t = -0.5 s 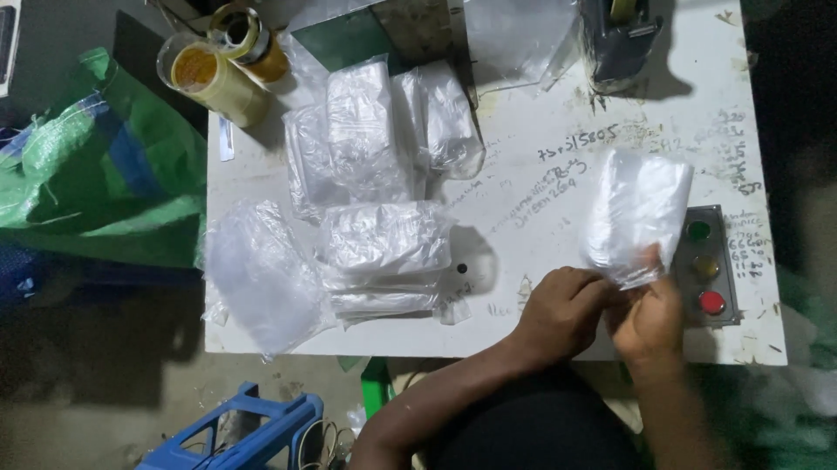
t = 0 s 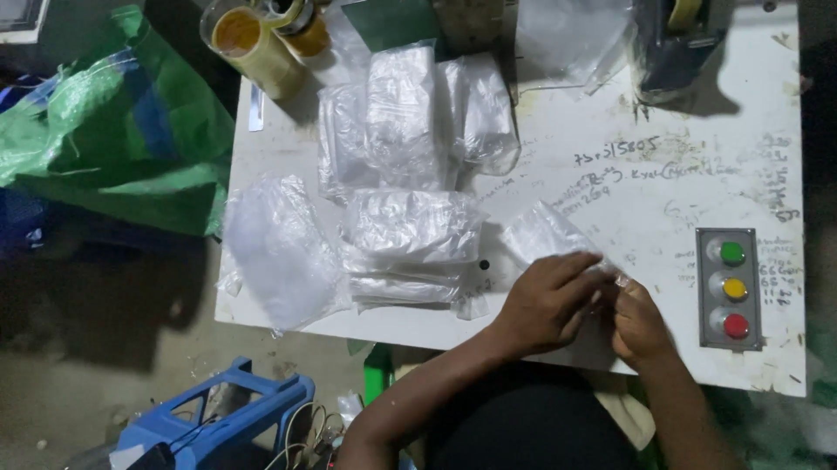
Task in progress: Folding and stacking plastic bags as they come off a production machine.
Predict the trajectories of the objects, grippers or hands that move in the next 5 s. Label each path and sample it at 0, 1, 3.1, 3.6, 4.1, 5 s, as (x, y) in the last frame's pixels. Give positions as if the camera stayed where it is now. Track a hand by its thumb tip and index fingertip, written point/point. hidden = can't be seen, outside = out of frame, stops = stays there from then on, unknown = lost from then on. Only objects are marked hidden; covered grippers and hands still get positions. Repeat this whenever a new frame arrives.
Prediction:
folded clear plastic bag bundle: (556, 245) (481, 202) (389, 203) stops
flat clear plastic bags: (573, 39) (573, 39) (573, 39) (573, 39) (573, 39) (572, 21)
left hand: (599, 294)/(609, 276) (415, 265)/(394, 233) unknown
right hand: (595, 276)/(589, 275) (528, 215)/(527, 201) outside outside (482, 289)/(478, 293) (582, 83)/(589, 71)

